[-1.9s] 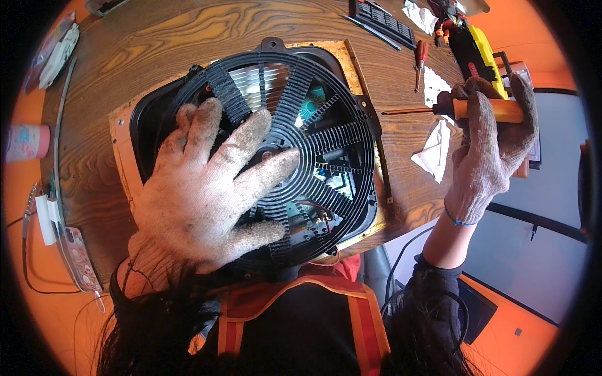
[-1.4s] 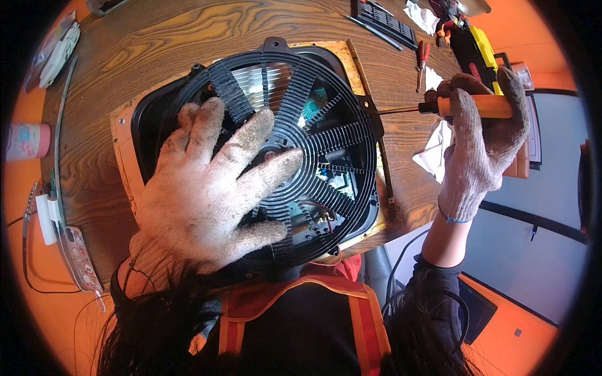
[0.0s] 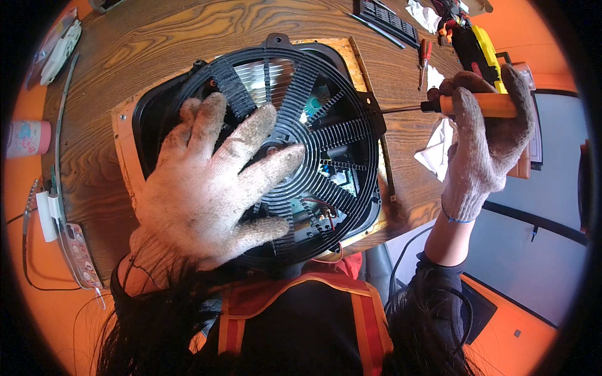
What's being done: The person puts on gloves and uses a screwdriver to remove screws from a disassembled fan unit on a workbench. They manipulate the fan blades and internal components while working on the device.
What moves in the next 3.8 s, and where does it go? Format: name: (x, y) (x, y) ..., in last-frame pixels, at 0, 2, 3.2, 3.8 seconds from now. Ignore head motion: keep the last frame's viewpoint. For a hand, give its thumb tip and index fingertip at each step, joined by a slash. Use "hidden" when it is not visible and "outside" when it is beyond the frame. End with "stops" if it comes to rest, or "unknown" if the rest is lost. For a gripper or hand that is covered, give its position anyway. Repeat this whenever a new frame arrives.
orange-handled screwdriver: (449, 105) (426, 105) (378, 121) (391, 112)
right hand: (467, 94)/(506, 70) (446, 95)/(451, 84) (380, 116)/(373, 95) (385, 122)/(377, 98)

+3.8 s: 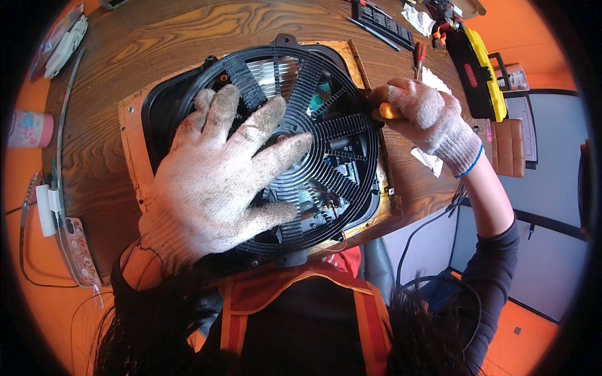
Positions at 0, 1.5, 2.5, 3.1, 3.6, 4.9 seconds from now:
orange-handled screwdriver: (388, 110) (404, 65) (475, 117) (448, 92) (330, 132) (455, 175)
left hand: (281, 209)/(293, 138) (273, 208)/(293, 139) (251, 215)/(264, 139) (253, 208)/(267, 136) (274, 188)/(236, 119) (289, 214)/(315, 170)
right hand: (382, 119)/(374, 97) (397, 71)/(398, 67) (472, 107)/(464, 108) (438, 89)/(438, 92) (283, 150)/(276, 123) (559, 229)/(498, 130)

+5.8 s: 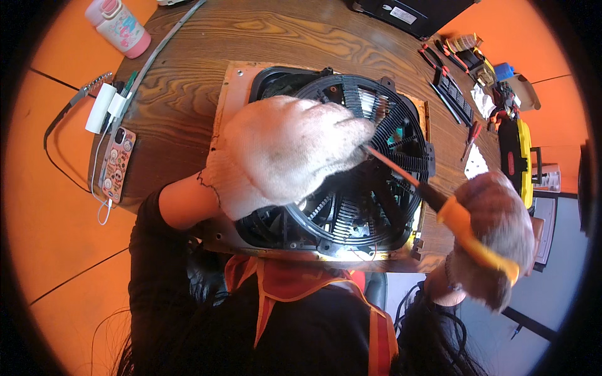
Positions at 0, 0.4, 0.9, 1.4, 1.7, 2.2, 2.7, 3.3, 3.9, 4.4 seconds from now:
orange-handled screwdriver: (445, 208) (467, 167) (484, 203) (481, 185) (489, 196) (479, 239) (465, 243) (468, 243) (434, 260) (388, 269)
round black spoked fan grille: (356, 156) (356, 156) (357, 156) (353, 157) (351, 150) (349, 141) (353, 140) (361, 144) (368, 146) (368, 148)
small metal screw: (365, 146) (387, 119) (439, 171) (438, 161) (445, 165) (439, 204) (422, 208) (431, 215) (367, 235) (332, 244)
left hand: (344, 161)/(366, 130) (348, 164)/(354, 86) (346, 227)/(370, 173) (341, 229)/(365, 177) (332, 222)/(376, 170) (329, 251)/(353, 211) (335, 232)/(353, 215) (298, 223)/(315, 186) (312, 224)/(314, 186) (322, 229)/(323, 186)
right hand: (521, 258)/(504, 188) (531, 206)/(500, 157) (500, 208)/(522, 201) (501, 183)/(510, 172) (524, 202)/(516, 187) (513, 254)/(500, 235) (498, 259)/(492, 243) (462, 240)/(501, 252) (500, 283)/(456, 254) (417, 299)/(416, 272)

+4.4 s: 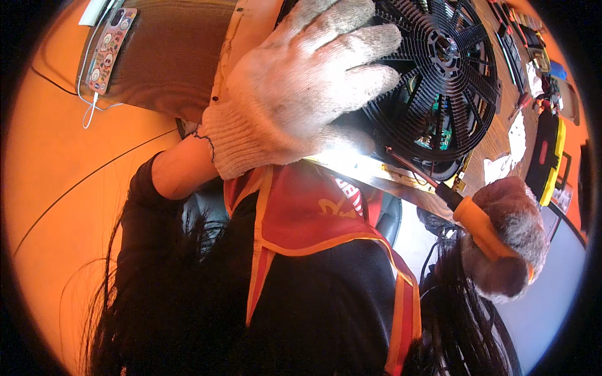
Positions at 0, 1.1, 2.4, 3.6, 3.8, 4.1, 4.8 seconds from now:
orange-handled screwdriver: (457, 204) (460, 178) (463, 180) (488, 169) (500, 176) (484, 175) (480, 172)
small metal screw: (388, 150) (377, 149) (382, 150) (404, 144) (411, 151) (396, 154) (392, 148)
left hand: (374, 128)/(386, 72) (365, 107)/(385, 73) (370, 90)/(389, 71) (372, 98)/(388, 69) (373, 102)/(388, 71) (371, 92)/(378, 78) (370, 90)/(383, 80)
right hand: (492, 255)/(484, 218) (461, 261)/(547, 184) (519, 217)/(562, 135) unknown

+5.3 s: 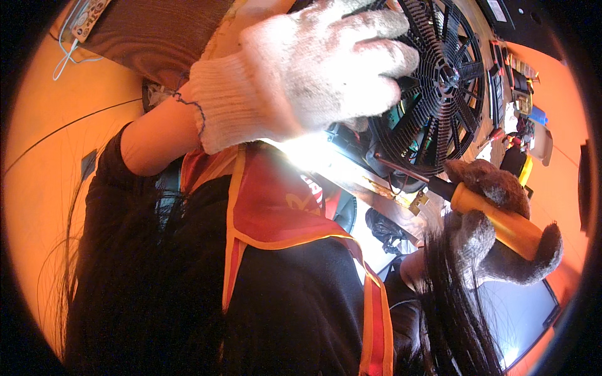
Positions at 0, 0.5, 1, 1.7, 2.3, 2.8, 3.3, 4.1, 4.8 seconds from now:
orange-handled screwdriver: (455, 195) (455, 188) (459, 187) (452, 184) (460, 195) (502, 232) (510, 238) (514, 231) (487, 226)
round black spoked fan grille: (446, 77) (446, 74) (445, 77) (444, 73) (439, 71) (478, 91) (466, 80) (439, 67) (424, 64)
small metal screw: (377, 157) (378, 154) (377, 154) (376, 153) (389, 173) (435, 174) (449, 181) (483, 173) (452, 185)
left hand: (381, 92)/(387, 86) (376, 96)/(384, 85) (347, 131)/(379, 101) (325, 160)/(349, 129) (361, 88)/(395, 84) (428, 80)/(466, 92) (405, 52)/(430, 64) (363, 75)/(394, 86) (327, 82)/(363, 76)
right hand: (503, 225)/(559, 218) (496, 222)/(555, 214) (468, 245)/(539, 232) (490, 214)/(533, 199) (491, 211)/(504, 189) (518, 276)/(551, 249) (533, 265)/(547, 210) (522, 257)/(531, 253) (503, 246)/(509, 241)

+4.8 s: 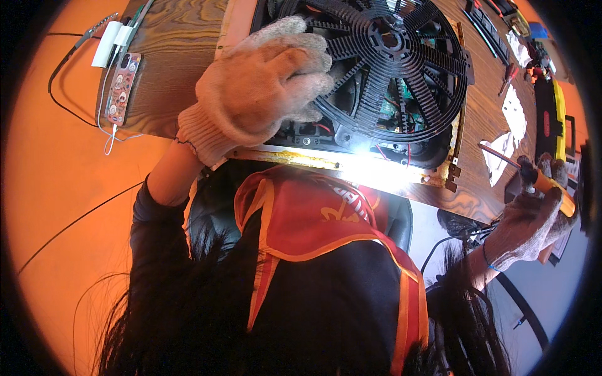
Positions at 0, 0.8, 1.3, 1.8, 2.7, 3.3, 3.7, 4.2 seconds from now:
orange-handled screwdriver: (532, 175) (540, 154) (525, 136) (521, 131) (516, 128) (513, 126) (514, 126) (536, 138)
round black spoked fan grille: (389, 39) (341, 42) (381, 46) stops
small metal screw: (480, 145) (530, 126) (517, 101) (513, 96) (513, 94) hidden hidden hidden
left hand: (302, 98)/(324, 80) (274, 111)/(305, 69) (464, 46)/(491, 29) (499, 83)/(502, 82) (506, 96)/(505, 93) (509, 89)/(509, 87) (541, 77)/(528, 69) (348, 204)/(356, 201)
right hand: (554, 190)/(561, 182) (550, 168)/(553, 172) (534, 147)/(533, 161) (531, 142)/(529, 156) (528, 144)/(517, 145) (522, 138)/(516, 145) (522, 134)/(519, 145) (545, 150)/(547, 164)

